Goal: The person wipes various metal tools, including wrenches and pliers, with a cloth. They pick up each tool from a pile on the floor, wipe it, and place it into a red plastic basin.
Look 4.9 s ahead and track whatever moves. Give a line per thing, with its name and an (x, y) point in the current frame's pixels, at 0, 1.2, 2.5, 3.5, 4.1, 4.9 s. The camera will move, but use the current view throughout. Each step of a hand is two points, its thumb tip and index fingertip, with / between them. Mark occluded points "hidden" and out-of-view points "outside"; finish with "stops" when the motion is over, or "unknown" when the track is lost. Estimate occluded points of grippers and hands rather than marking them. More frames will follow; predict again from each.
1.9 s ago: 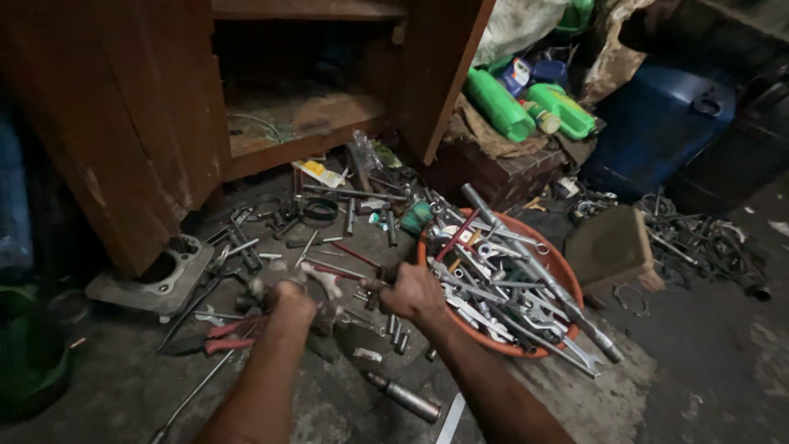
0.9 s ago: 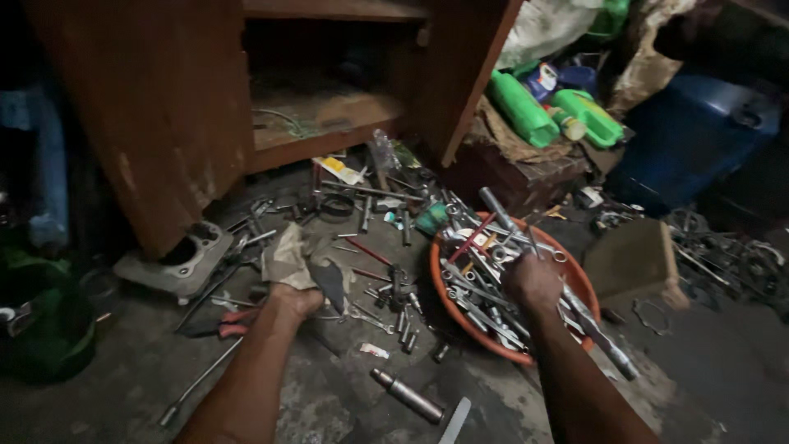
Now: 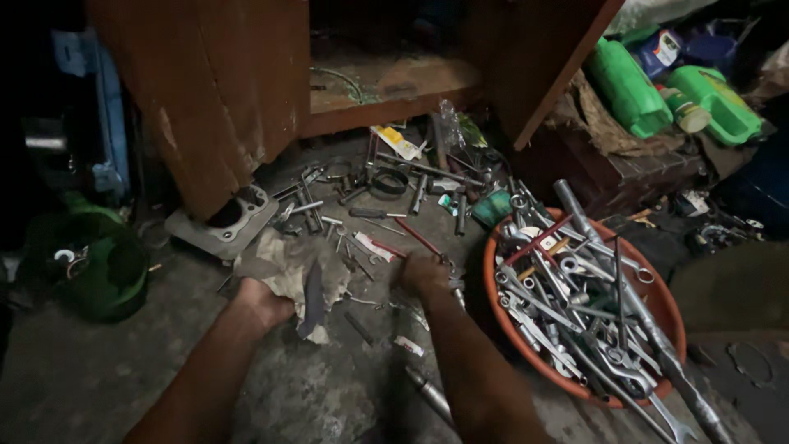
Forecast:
dirty beige cloth: (296, 271) (412, 271) (375, 292) (376, 202) (384, 237) (400, 278)
long pliers with thin dark red handles: (417, 248) (396, 304) (341, 252) (330, 285) (356, 273) (364, 221)
left hand: (274, 237)/(305, 244) (410, 235)/(422, 250) (396, 236)/(403, 241) (383, 195)/(403, 216) (387, 229)/(400, 248) (419, 244)/(428, 253)
right hand: (406, 266)/(417, 259) (472, 196)/(465, 202) (403, 235)/(408, 261) (377, 247)/(382, 251) (427, 246)/(431, 264) (435, 223)/(443, 249)

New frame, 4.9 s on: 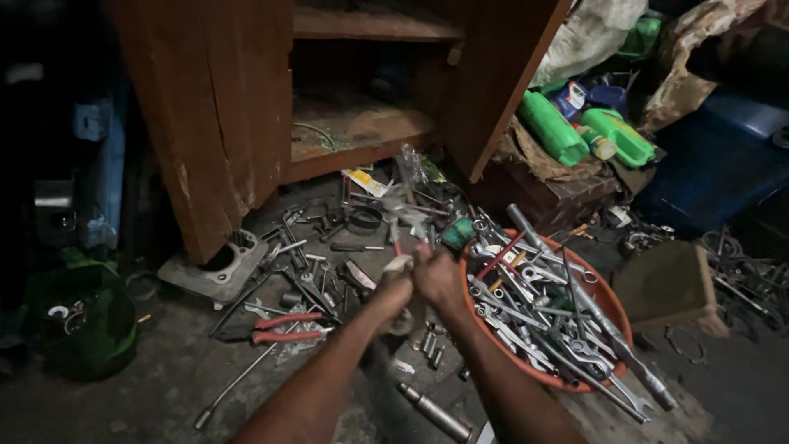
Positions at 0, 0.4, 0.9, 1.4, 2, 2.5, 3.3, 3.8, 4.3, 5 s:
dirty beige cloth: (396, 296) (366, 278) (412, 319) (373, 326) (352, 246) (360, 253) (359, 265) (359, 280) (343, 221) (405, 265)
long pliers with thin dark red handles: (404, 224) (391, 242) (429, 240) (420, 244) (428, 264) (394, 286) (387, 297) (402, 297) (521, 271) (562, 305)
left hand: (410, 263)/(417, 272) (369, 237)/(380, 256) (412, 294)/(419, 301) (383, 309)/(384, 323) (349, 239)/(367, 241) (356, 211)/(346, 213) (352, 227)/(364, 235) (364, 250)/(363, 249) (328, 208)/(333, 208) (389, 234)/(410, 240)
right hand: (423, 243)/(431, 267) (396, 262)/(408, 282) (430, 255)/(435, 275) (428, 256)/(423, 254) (428, 300)/(430, 287) (397, 318)/(399, 307) (395, 322)/(384, 318) (399, 315)/(388, 312) (511, 284)/(519, 278) (444, 260)/(443, 258)

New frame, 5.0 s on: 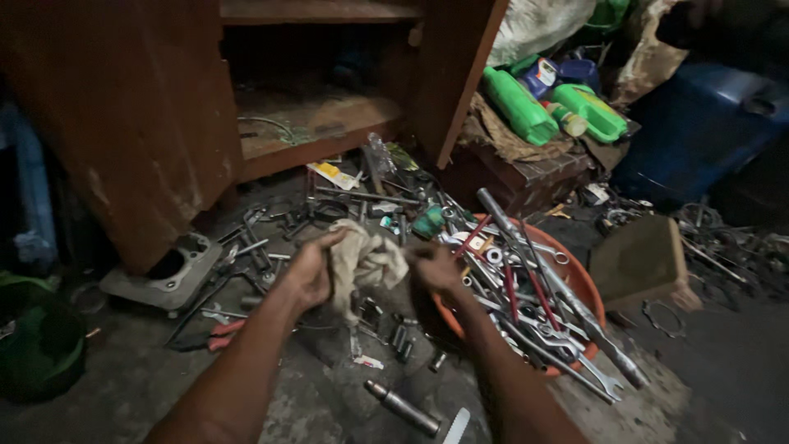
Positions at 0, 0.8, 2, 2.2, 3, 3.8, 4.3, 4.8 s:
dirty beige cloth: (362, 261) (341, 269) (376, 254) (365, 292) (381, 276) (408, 280) (434, 251) (381, 289)
combination pliers with pink-red handles: (227, 335) (227, 335) (224, 297) (228, 267) (354, 267) (364, 265) (352, 277) (315, 265)
left hand: (342, 231)/(367, 235) (299, 217)/(308, 226) (264, 310)/(254, 310) (269, 244)/(276, 255) (364, 257)/(363, 263) (392, 267)/(382, 266) (380, 263)/(375, 266) (335, 226)/(341, 234)
right hand: (407, 253)/(407, 250) (358, 257)/(337, 266) (360, 227)/(367, 239) (362, 261)/(354, 267) (371, 256)/(365, 263) (392, 263)/(383, 270) (419, 238)/(414, 241) (372, 260)/(377, 269)

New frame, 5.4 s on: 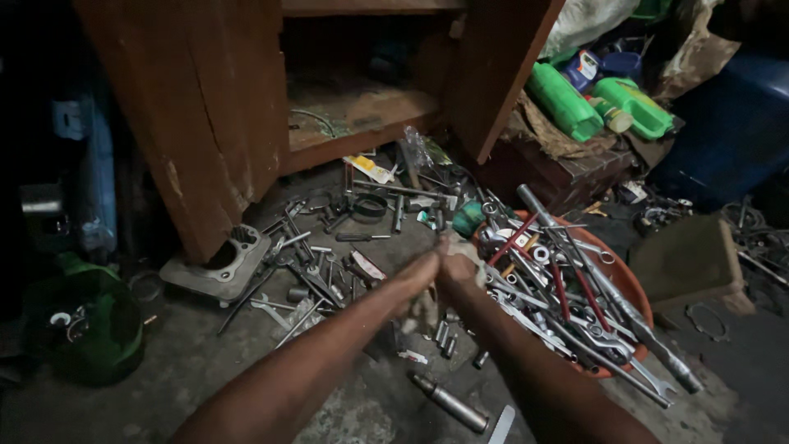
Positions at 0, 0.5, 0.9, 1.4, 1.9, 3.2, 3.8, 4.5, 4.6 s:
dirty beige cloth: (446, 271) (421, 268) (466, 267) (430, 268) (456, 245) (473, 249) (421, 271) (400, 304) (394, 323)
combination pliers with pink-red handles: (387, 263) (388, 263) (354, 267) (387, 287) (401, 277) (427, 255) (414, 232) (367, 246) (351, 243)
left hand: (439, 239)/(443, 259) (390, 238)/(396, 246) (367, 238)/(371, 256) (412, 266)/(400, 279) (428, 255)/(401, 277) (406, 239)/(409, 258) (401, 222)/(396, 239) (373, 230)/(366, 227) (364, 233)/(359, 220)
right hand: (441, 241)/(434, 249) (425, 250)/(419, 254) (484, 233)/(475, 235) (419, 269)/(408, 258) (442, 232)/(443, 226) (481, 225)/(480, 225) (419, 234)/(410, 250) (404, 274)/(399, 273) (414, 285)/(412, 286)

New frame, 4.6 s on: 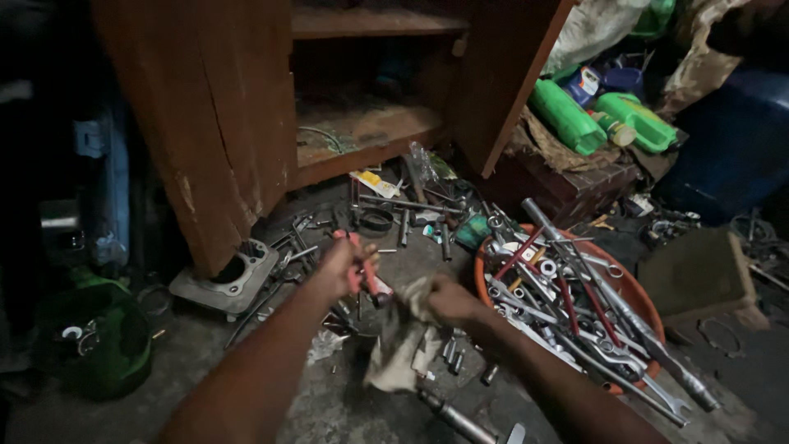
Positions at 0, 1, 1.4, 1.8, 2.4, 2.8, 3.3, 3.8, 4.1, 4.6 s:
dirty beige cloth: (402, 339) (473, 238) (487, 276) (459, 251) (441, 262) (447, 249) (449, 295) (386, 336) (394, 299) (415, 254)
combination pliers with pink-red handles: (357, 259) (437, 293) (405, 291) (420, 274) (422, 277) (419, 270) (420, 266) (450, 288) (577, 278) (576, 286)
left hand: (370, 249)/(365, 236) (430, 310)/(459, 286) (404, 313)/(404, 295) (423, 308)/(423, 289) (426, 290)/(421, 277) (417, 293)/(420, 271) (432, 260)/(426, 258) (437, 301)/(434, 278) (400, 253)/(408, 257) (412, 218)/(417, 227)
right hand: (421, 300)/(419, 301) (470, 234)/(472, 237) (490, 239)/(491, 239) (448, 250)/(454, 251) (438, 268)/(451, 241) (455, 235)/(456, 236) (442, 264)/(429, 265) (485, 265)/(479, 282) (587, 249)/(581, 245) (488, 284)/(496, 280)

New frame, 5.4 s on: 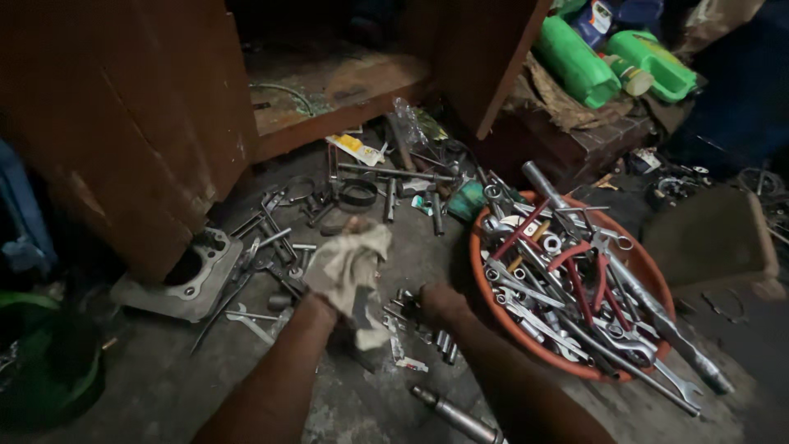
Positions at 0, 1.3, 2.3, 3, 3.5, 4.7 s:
dirty beige cloth: (349, 274) (368, 283) (359, 266) (360, 263) (336, 268) (370, 276)
small metal socket wrench: (415, 302) (392, 188) (380, 269) (397, 237) (351, 264) (335, 214)
left hand: (344, 235)/(362, 231) (381, 266)/(384, 285) (360, 225)/(381, 255) (349, 238)/(359, 234) (335, 234)/(355, 241) (337, 212)/(346, 218)
right hand: (411, 313)/(424, 307) (400, 192)/(391, 198) (371, 280)/(381, 271) (408, 244)/(402, 232) (346, 293)/(347, 258) (394, 275)/(396, 257)

